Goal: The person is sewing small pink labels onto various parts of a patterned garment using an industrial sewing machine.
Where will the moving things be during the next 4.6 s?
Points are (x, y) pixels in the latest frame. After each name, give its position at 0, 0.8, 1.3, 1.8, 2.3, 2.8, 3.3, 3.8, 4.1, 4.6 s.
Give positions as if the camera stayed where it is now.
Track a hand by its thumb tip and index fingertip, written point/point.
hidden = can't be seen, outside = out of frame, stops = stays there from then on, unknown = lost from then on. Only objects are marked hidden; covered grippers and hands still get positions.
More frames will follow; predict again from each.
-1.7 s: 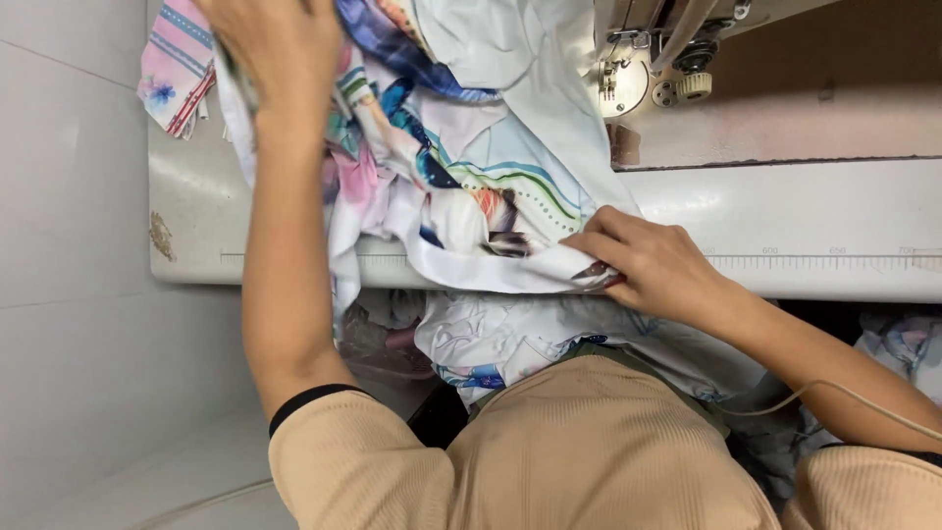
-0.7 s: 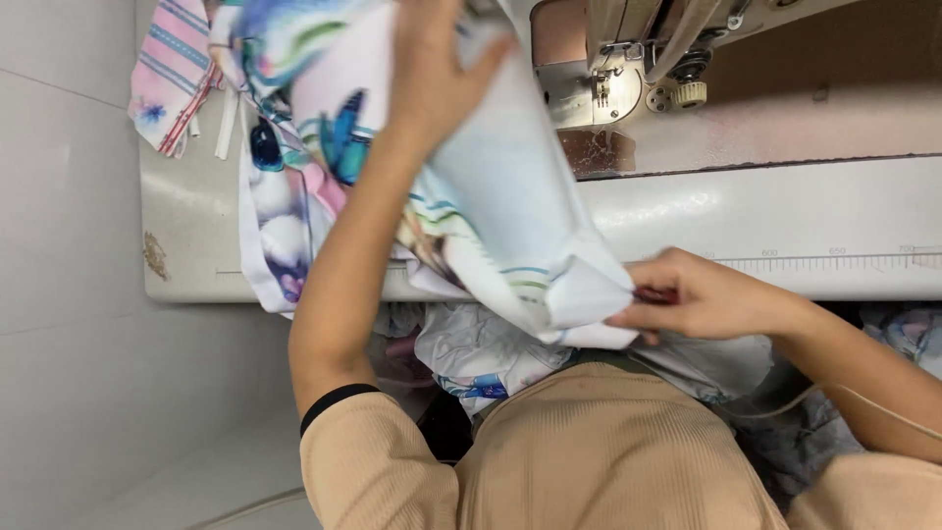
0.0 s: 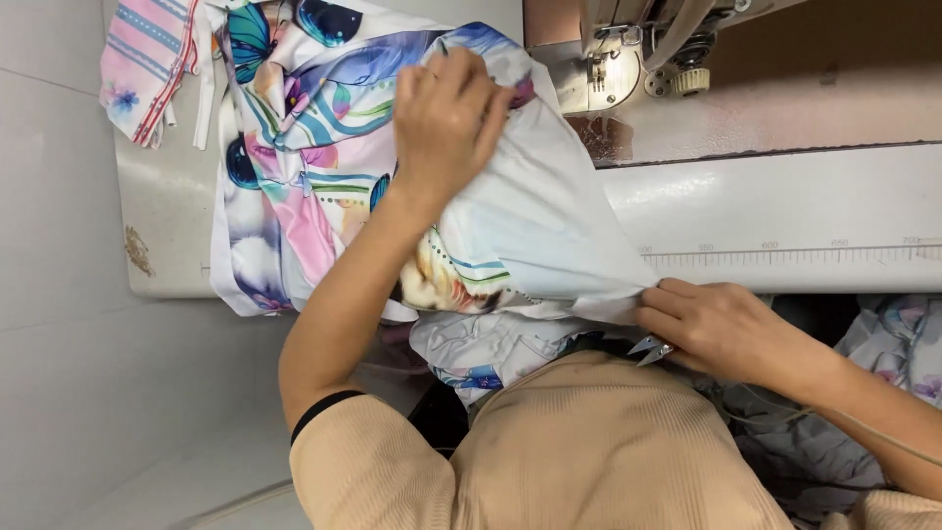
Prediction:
white garment with butterfly, flower and cat print: (405, 177) (405, 161) (409, 162) (420, 155) (421, 159) (421, 174) stops
pink fabric label with blue stripes: (152, 62) (152, 62) (152, 62) (152, 62) (152, 62) (118, 98) (324, 74) (480, 144) (501, 139) (525, 87)
metal thread snips with red handle: (656, 347) (565, 268) (586, 224) (595, 196) (602, 212) (678, 177) (586, 213) (625, 194) (637, 205) (629, 211)
right hand: (669, 334)/(647, 319) (552, 256)/(538, 218) (555, 238)/(566, 152) (565, 207)/(576, 127) (571, 223)/(587, 143) (652, 156)/(643, 122) (540, 239)/(508, 169) (578, 193)/(571, 196) (589, 214)/(577, 195) (638, 217)/(596, 184)

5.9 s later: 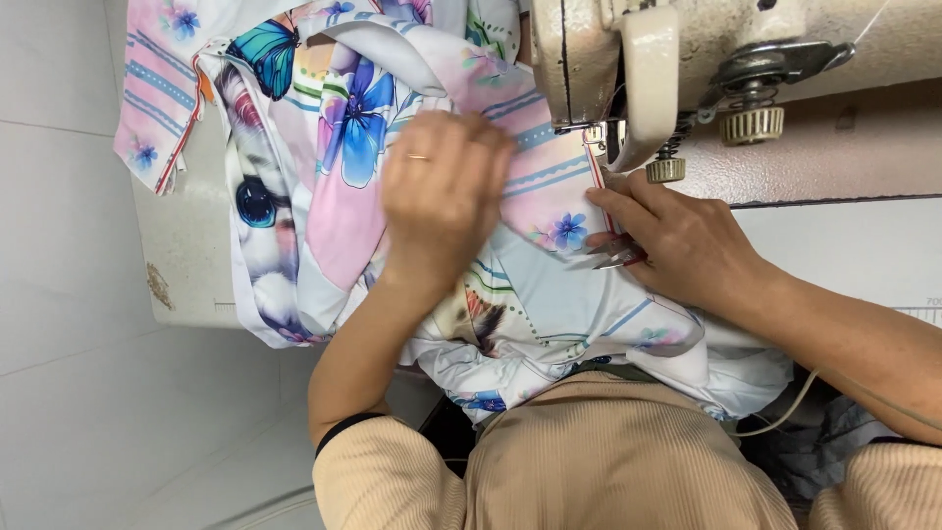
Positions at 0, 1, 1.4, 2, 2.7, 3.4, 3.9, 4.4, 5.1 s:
white garment with butterfly, flower and cat print: (412, 206) (407, 213) (408, 215) (391, 220) (406, 201) (392, 199) (398, 213) (423, 223) (410, 218)
pink fabric label with blue stripes: (515, 132) (492, 156) (486, 157) (477, 213) (480, 237) (477, 215) (489, 198) (485, 154) (524, 141)
metal thread snips with red handle: (617, 252) (597, 295) (594, 290) (587, 299) (600, 289) (601, 246) (610, 249) (610, 269) (615, 261)
left hand: (510, 130)/(499, 134) (412, 68)/(416, 73) (403, 77)/(412, 8) (478, 132)/(505, 101) (534, 127)/(539, 105) (554, 83)/(573, 35) (499, 139)/(493, 125) (428, 111)/(430, 99) (538, 106)/(518, 75)
right hand: (613, 248)/(595, 194) (597, 276)/(554, 253) (590, 265)/(543, 241) (563, 271)/(543, 254) (580, 292)/(548, 234) (575, 287)/(582, 208) (583, 289)/(583, 209) (577, 265)/(571, 206) (591, 255)/(573, 245)

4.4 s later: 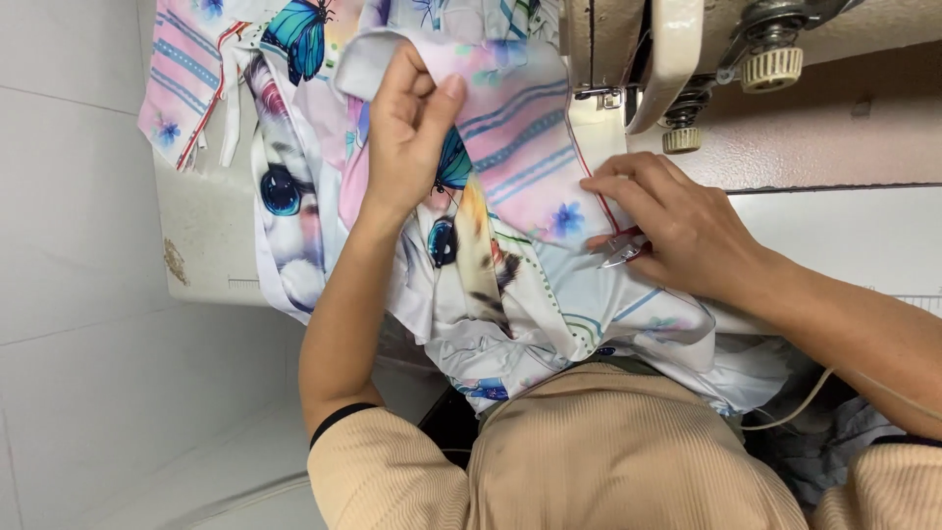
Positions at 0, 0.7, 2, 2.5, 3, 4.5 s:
white garment with butterfly, flower and cat print: (442, 199) (430, 194) (431, 184) (431, 185) (436, 183) (426, 183)
pink fabric label with blue stripes: (508, 130) (546, 120) (524, 103) stops
metal thread snips with red handle: (626, 249) (631, 241) (616, 251) (618, 244) (613, 256) (641, 217)
left hand: (457, 80)/(458, 70) (560, 87)/(542, 56) (576, 161)/(585, 140) (595, 160)/(604, 141) (596, 165)/(602, 147) (592, 185)/(598, 158)
right hand: (593, 245)/(590, 185) (607, 235)/(589, 224) (588, 220)/(589, 200) (627, 213)/(606, 203) (605, 219)/(593, 214) (653, 212)/(611, 167)

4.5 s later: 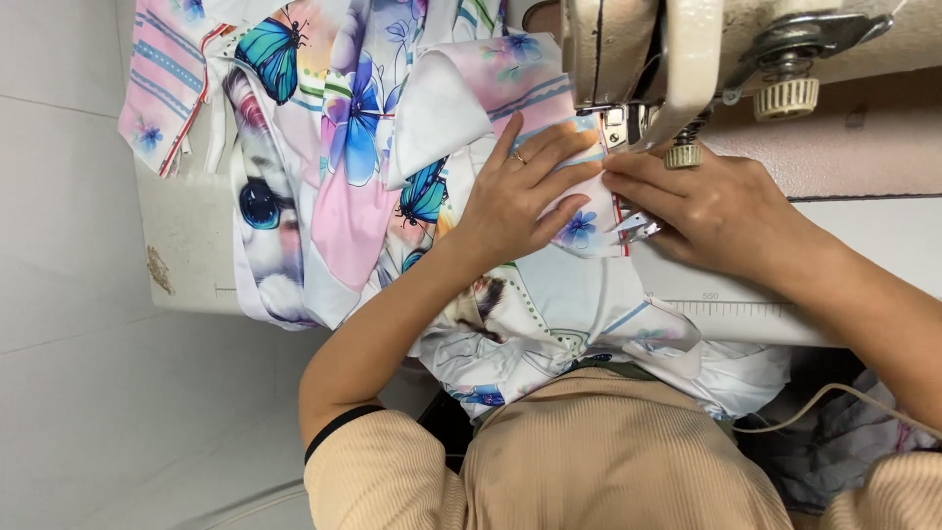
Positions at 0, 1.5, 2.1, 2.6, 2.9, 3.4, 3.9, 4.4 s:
white garment with butterfly, flower and cat print: (419, 191) (416, 165) stops
pink fabric label with blue stripes: (523, 110) (529, 44) (535, 77) (529, 75) stops
metal thread snips with red handle: (637, 225) (640, 192) (638, 245) (643, 259) (649, 256) (642, 235) (652, 231) (653, 228)
left hand: (589, 193)/(595, 166) (575, 123)/(582, 103) (478, 237)/(468, 162) (575, 183)/(572, 175) (571, 195)/(574, 190) (556, 174)/(563, 171) (585, 198)/(585, 191) (579, 171)/(583, 161)
right hand: (650, 219)/(607, 176) (632, 181)/(613, 125) (630, 233)/(603, 199) (648, 241)/(606, 224) (654, 238)/(616, 219) (656, 236)/(610, 185) (671, 226)/(618, 184) (666, 226)/(617, 184)

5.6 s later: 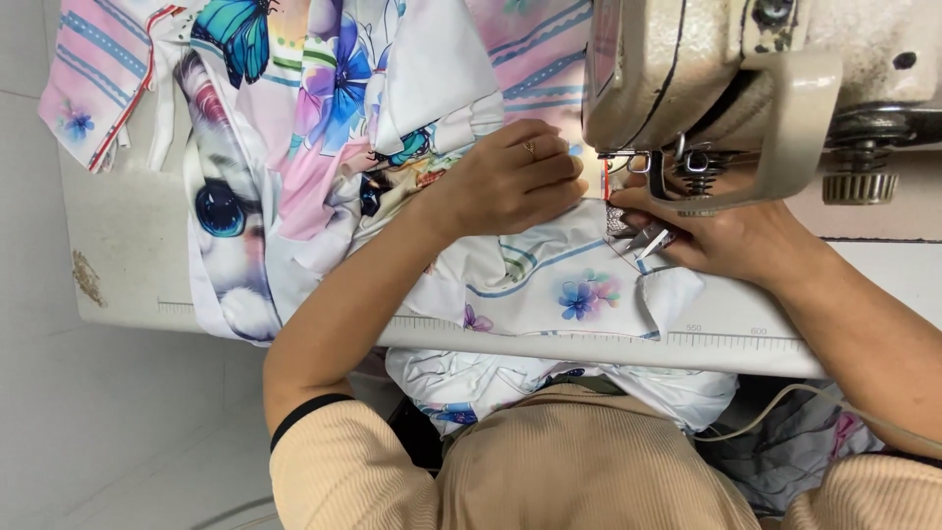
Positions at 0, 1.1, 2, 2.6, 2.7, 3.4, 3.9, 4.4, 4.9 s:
white garment with butterfly, flower and cat print: (397, 174) (392, 175) (394, 174) (398, 175) (399, 177) (400, 176) (397, 169) (392, 160) (384, 153)
pink fabric label with blue stripes: (537, 74) (532, 77) (531, 78) (534, 78) (534, 80) (536, 80) (535, 66) (533, 47) (533, 27)
metal thread snips with red handle: (652, 238) (643, 244) (648, 246) (654, 259) (652, 264) (652, 265) (648, 252) (653, 237) (637, 235)
left hand: (587, 185)/(574, 185) (565, 212)/(578, 197) (557, 202)/(549, 164) (559, 195)/(574, 197) (558, 194)/(578, 195) (548, 203)/(579, 195) (546, 196)/(579, 191) (541, 177)/(576, 174) (541, 168)/(575, 159)
right hand: (643, 220)/(614, 194) (660, 237)/(599, 193) (661, 229)/(602, 195) (655, 248)/(603, 216) (651, 250)/(602, 221) (652, 258)/(601, 223) (634, 236)/(600, 200) (637, 215)/(612, 185) (618, 211)/(591, 170)

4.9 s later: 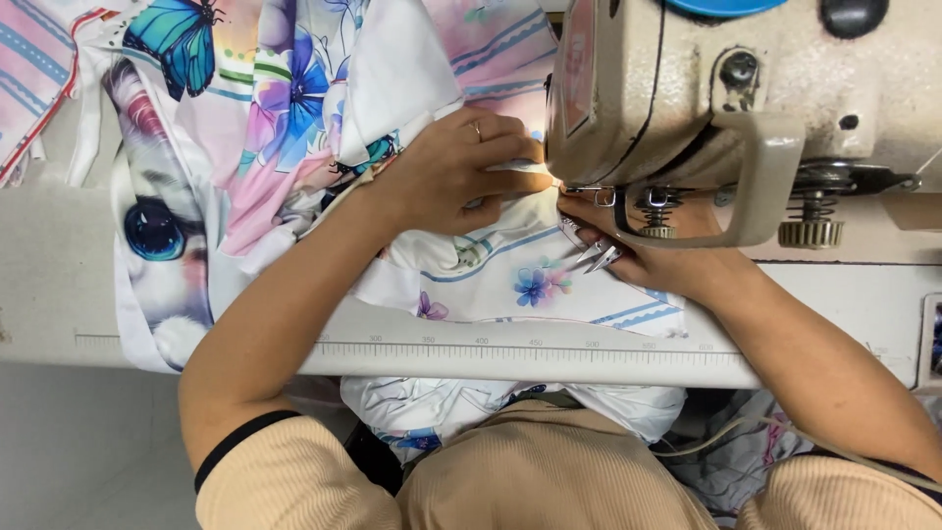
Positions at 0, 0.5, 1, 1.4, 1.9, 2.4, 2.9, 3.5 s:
white garment with butterfly, flower and cat print: (346, 174) (342, 150) (325, 258) (326, 266) (328, 260) (336, 253) (336, 280) (347, 296)
pink fabric label with blue stripes: (497, 56) (495, 44) (443, 218) (444, 220) (442, 208) (437, 195) (476, 268) (512, 377)
metal thread snips with red handle: (598, 256) (596, 247) (615, 352) (563, 256) (562, 248) (565, 228) (590, 310) (600, 351)
left hand: (507, 191)/(539, 183) (521, 148)/(557, 113) (536, 354)/(531, 275) (544, 299)/(537, 256) (541, 262)/(534, 249) (548, 247)/(541, 245) (577, 443)/(584, 422) (491, 338)/(474, 329)
right hand: (580, 233)/(554, 194) (621, 238)/(566, 192) (635, 348)/(568, 317) (558, 270)/(556, 234) (559, 260)/(546, 229) (579, 240)/(562, 211) (555, 331)/(552, 283) (575, 356)/(556, 335)

